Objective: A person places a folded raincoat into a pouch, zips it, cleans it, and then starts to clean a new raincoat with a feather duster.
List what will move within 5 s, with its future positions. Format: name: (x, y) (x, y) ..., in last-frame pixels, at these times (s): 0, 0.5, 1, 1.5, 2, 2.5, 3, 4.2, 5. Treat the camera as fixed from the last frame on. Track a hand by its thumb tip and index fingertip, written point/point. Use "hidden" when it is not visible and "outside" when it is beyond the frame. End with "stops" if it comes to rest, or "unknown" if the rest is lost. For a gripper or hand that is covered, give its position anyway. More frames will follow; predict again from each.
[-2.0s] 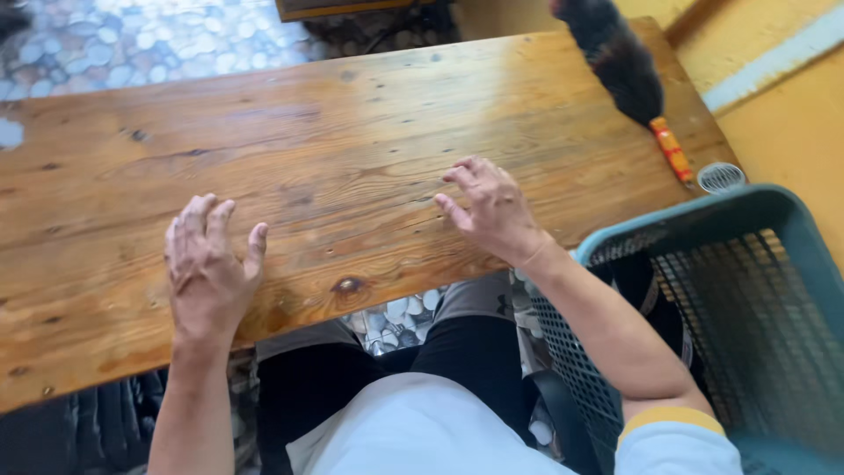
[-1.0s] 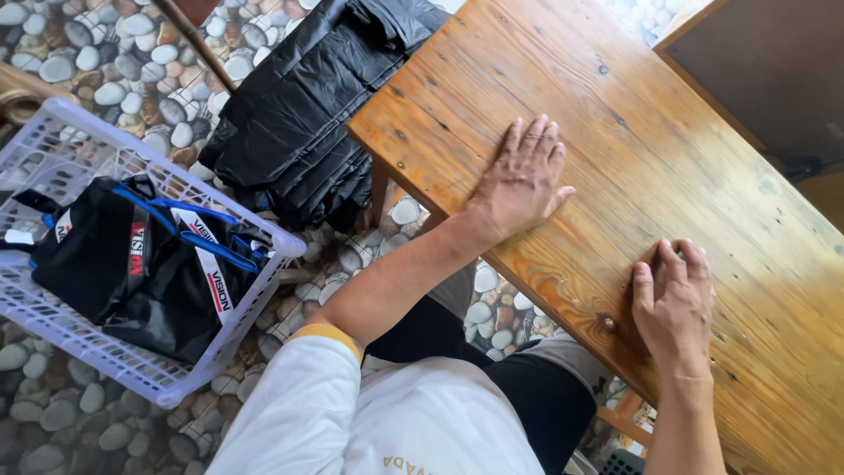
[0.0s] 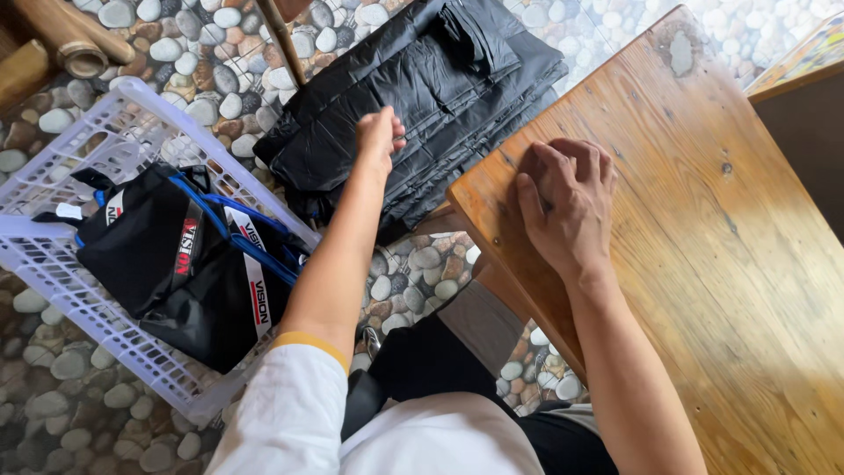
black folded raincoat: (393, 112) (408, 97) (404, 105) (415, 107) (448, 12) (830, 222) (776, 290) outside outside
left hand: (397, 102)/(397, 112) (374, 99)/(351, 80) (380, 116)/(355, 107) (411, 89)/(407, 83) outside outside outside (765, 279)/(781, 221) (734, 223)/(751, 189)
right hand: (522, 188)/(538, 156) (521, 184)/(538, 146) (521, 180)/(537, 141) (519, 183)/(542, 147) (512, 183)/(565, 131) outside outside outside outside

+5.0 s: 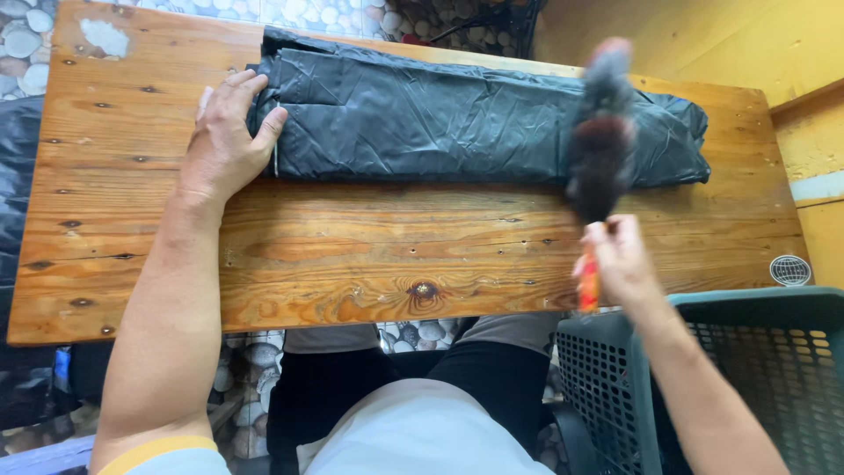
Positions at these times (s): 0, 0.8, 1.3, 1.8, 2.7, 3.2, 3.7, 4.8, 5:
black folded raincoat: (475, 125) (465, 128) (472, 122) (439, 127) (463, 127) (459, 174) (456, 178) (453, 181) (479, 180)
feather duster with orange handle: (600, 169) (510, 161) (426, 219) (665, 183) (680, 184) (748, 222) (539, 243) (370, 283) (450, 231)
left hand: (284, 122)/(268, 87) (271, 122)/(256, 97) (247, 123)/(234, 96) (340, 115)/(334, 74) (399, 104)/(398, 98) (382, 304)/(399, 296) (396, 322)/(375, 258) (330, 304)/(297, 256) (313, 302)/(283, 256)
right hand: (595, 233)/(601, 235) (540, 241)/(537, 241) (503, 300)/(489, 277) (602, 260)/(628, 235) (612, 266)/(641, 241) (651, 342)/(696, 294) (513, 367)/(535, 315) (446, 404)/(437, 351) (494, 358)/(501, 314)

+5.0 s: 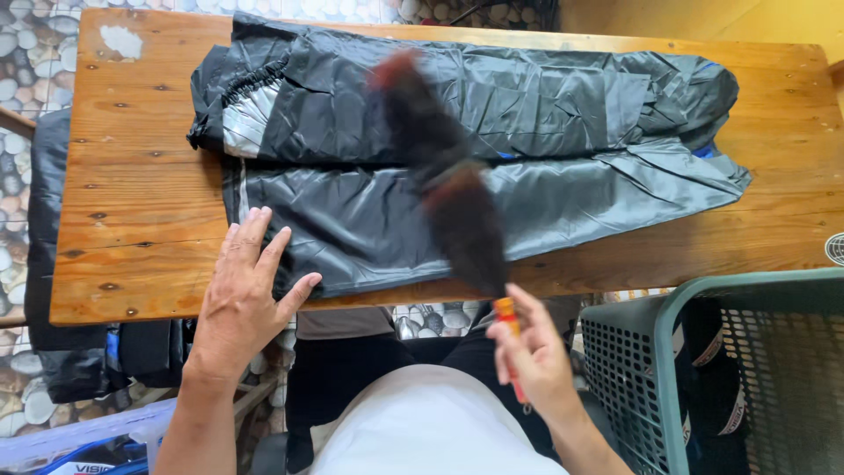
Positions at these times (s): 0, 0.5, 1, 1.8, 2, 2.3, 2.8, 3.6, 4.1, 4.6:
black folded raincoat: (481, 156) (467, 152) (474, 153) (469, 151) (473, 157) (461, 158) (465, 158) (450, 154) (463, 156) (456, 160)
feather duster with orange handle: (456, 211) (395, 251) (594, 202) (598, 201) (593, 194) (390, 266) (402, 253) (642, 209) (670, 207) (595, 197)
left hand: (318, 282)/(287, 238) (293, 154)/(291, 120) (356, 114)/(368, 87) (332, 130)/(351, 116) (347, 249)/(357, 251) (365, 302)/(338, 262) (357, 293)/(335, 255) (384, 114)/(373, 74) (381, 180)/(375, 190) (388, 295)/(355, 240)
right hand: (501, 339)/(509, 295) (473, 372)/(476, 321) (573, 318)/(585, 288) (573, 322)/(581, 291) (564, 320)/(584, 284) (474, 381)/(471, 327) (479, 374)/(481, 323) (604, 326)/(608, 299) (620, 328)/(629, 303) (576, 322)/(582, 294)

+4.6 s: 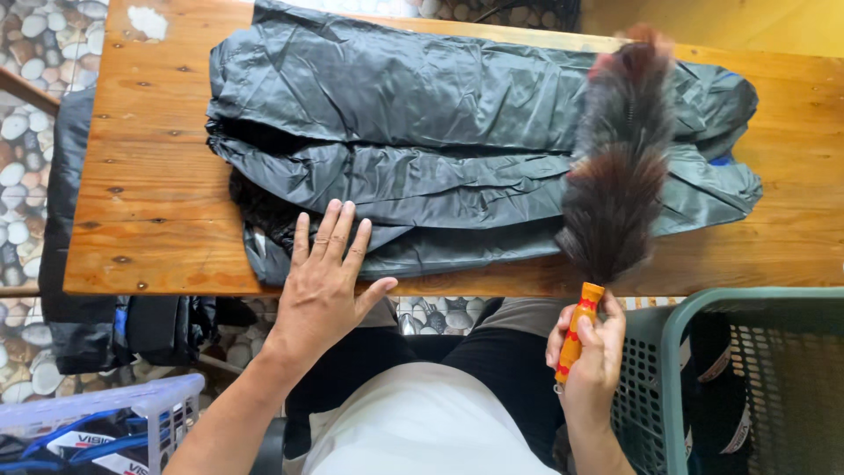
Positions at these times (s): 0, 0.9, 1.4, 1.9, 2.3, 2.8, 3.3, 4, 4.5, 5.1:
black folded raincoat: (475, 156) (447, 157) (468, 156) (470, 153) (459, 156) (459, 154) (481, 159) (484, 148) (475, 159) (468, 158)
feather duster with orange handle: (613, 201) (491, 173) (381, 233) (658, 199) (672, 208) (678, 209) (830, 217) (642, 193) outside (623, 166)
left hand: (398, 287)/(369, 230) (398, 282)/(372, 230) (378, 296)/(362, 262) (392, 188)/(390, 149) (449, 76)/(448, 43) (455, 54)/(455, 39) (480, 134)/(478, 150) (461, 244)/(472, 221) (442, 154)/(454, 137) (405, 106)/(355, 82)
right hand: (586, 326)/(593, 298) (528, 319)/(540, 273) (462, 368)/(457, 315) (613, 312)/(628, 286) (623, 323)/(640, 294) (628, 326)/(645, 297) (688, 349)/(735, 319) (583, 342)/(619, 291) (696, 330)/(765, 301) (586, 332)/(616, 286)

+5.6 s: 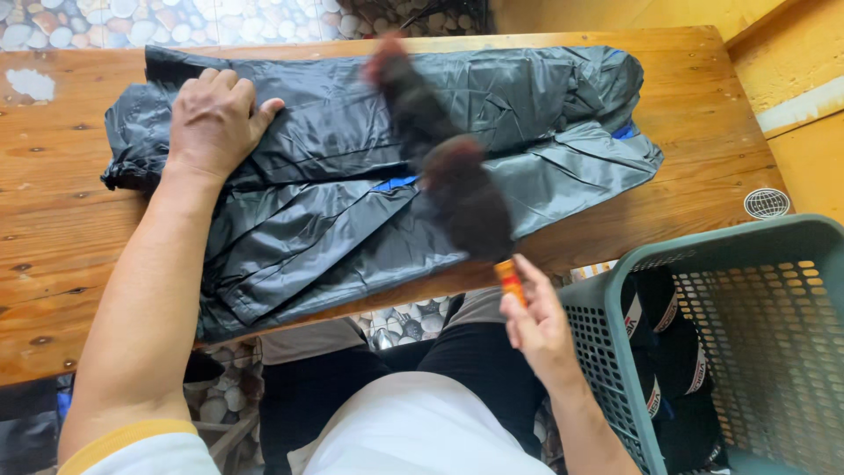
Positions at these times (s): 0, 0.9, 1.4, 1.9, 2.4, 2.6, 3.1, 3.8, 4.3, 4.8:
black folded raincoat: (380, 174) (380, 174) (387, 168) (415, 158) (392, 169) (391, 165) (380, 117) (375, 130) (359, 153) (360, 149)
feather duster with orange handle: (459, 185) (604, 169) (573, 158) (386, 207) (650, 162) (655, 155) (537, 160) (689, 89) (691, 84) (688, 98)
left hand: (283, 108)/(241, 114) (311, 195)/(271, 158) (273, 196)/(283, 187) (252, 144)/(227, 133) (374, 305)/(366, 267) (353, 264)/(347, 286) (320, 64)/(299, 55) (304, 93)/(291, 89) (292, 118)/(279, 115) (282, 118)/(274, 112)
right hand: (509, 308)/(518, 264) (569, 283)/(584, 258) (550, 285)/(565, 255) (446, 353)/(450, 301) (592, 284)/(609, 258) (597, 290)/(616, 259) (522, 314)/(532, 279) (668, 163)/(681, 153) (660, 132)/(694, 115) (466, 144)/(468, 104)

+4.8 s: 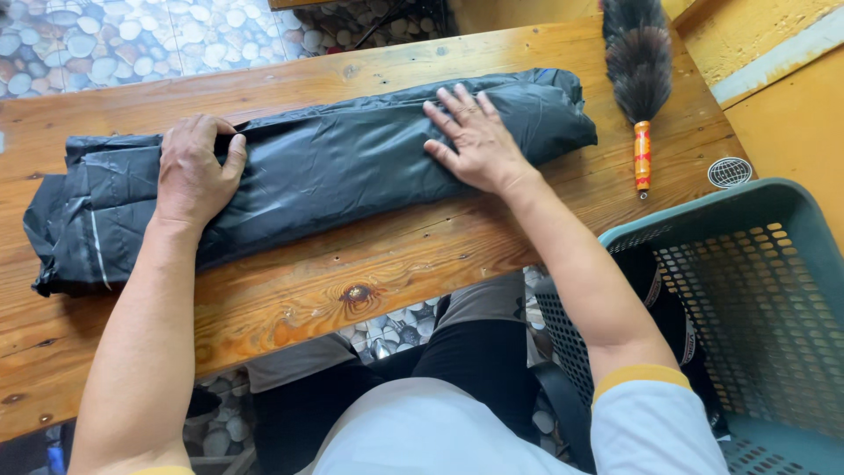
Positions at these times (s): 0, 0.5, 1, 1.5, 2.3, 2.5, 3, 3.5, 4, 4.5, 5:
black folded raincoat: (323, 169) (327, 171) (337, 168) (338, 168) (333, 168) (328, 173) (323, 173) (322, 176) (342, 163) (342, 164) (332, 165)
left hand: (240, 147)/(232, 143) (230, 153)/(211, 133) (167, 169)/(145, 146) (162, 165)/(137, 157) (85, 167)/(59, 160) outside (275, 197)/(247, 160) (250, 210)/(218, 164) (208, 211)/(169, 170) (67, 237)/(62, 265) (89, 243)/(59, 271)
right hand: (427, 152)/(425, 112) (489, 112)/(492, 85) (496, 111)/(495, 88) (503, 106)/(501, 89) (538, 86)/(532, 66) (527, 77)/(528, 57) (312, 198)/(304, 155) (482, 120)/(489, 91) (491, 105)/(502, 80) (193, 240)/(173, 199) (181, 243)/(162, 207)

